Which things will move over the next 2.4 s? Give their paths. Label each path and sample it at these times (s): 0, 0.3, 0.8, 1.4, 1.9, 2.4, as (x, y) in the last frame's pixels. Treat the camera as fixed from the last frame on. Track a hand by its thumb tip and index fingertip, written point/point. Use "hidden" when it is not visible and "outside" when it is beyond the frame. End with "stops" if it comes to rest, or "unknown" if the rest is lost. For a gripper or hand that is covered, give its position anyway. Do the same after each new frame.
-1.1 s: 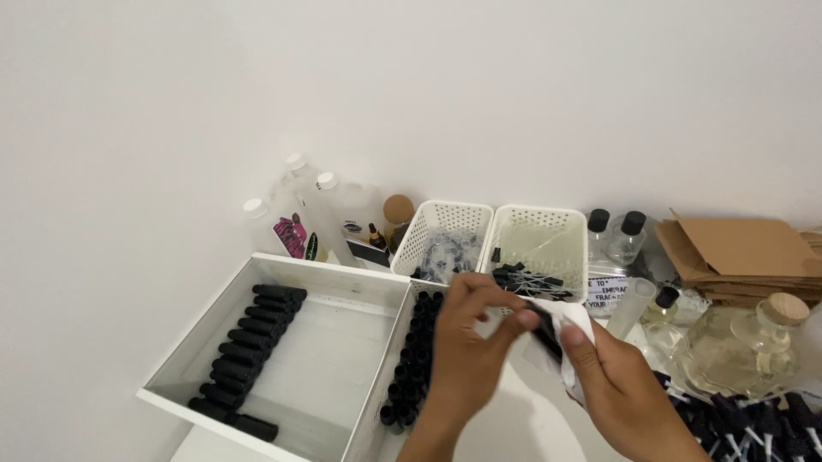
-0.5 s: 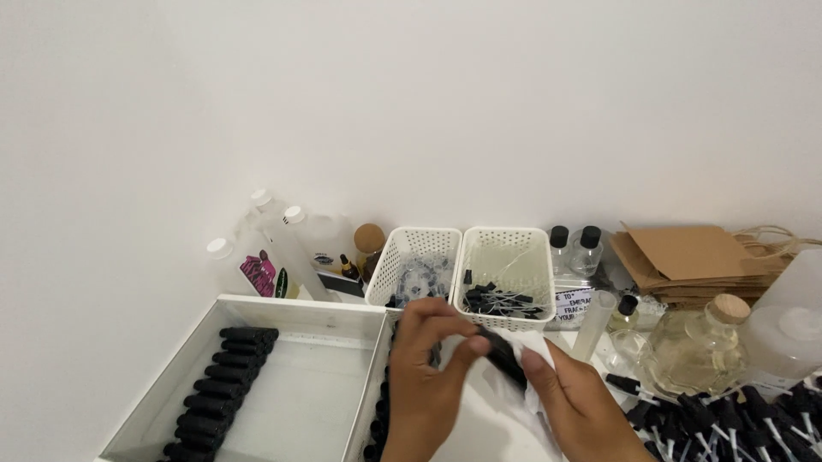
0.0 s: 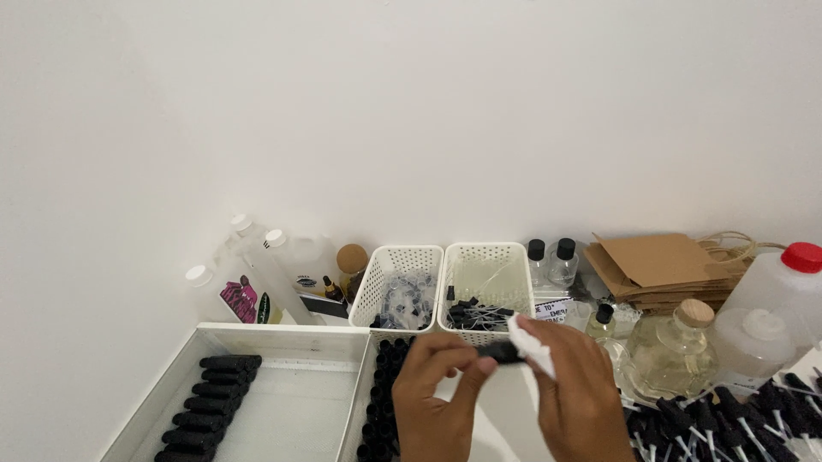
small black cylindrical bottle: (503, 352) (500, 345) (494, 335) (508, 357) (520, 376) (520, 422)
white wiping tissue: (530, 346) (519, 325) (535, 333) (531, 344) (538, 366) (544, 421)
left hand: (491, 362)/(483, 362) (456, 352)/(463, 380) (456, 355)/(460, 373) (503, 373)/(503, 374) (502, 382)/(520, 391) (506, 416)/(506, 416)
right hand: (532, 361)/(521, 325) (499, 376)/(496, 338) (529, 370)/(519, 343) (529, 379)/(518, 330) (539, 358)/(503, 335) (535, 379)/(529, 382)

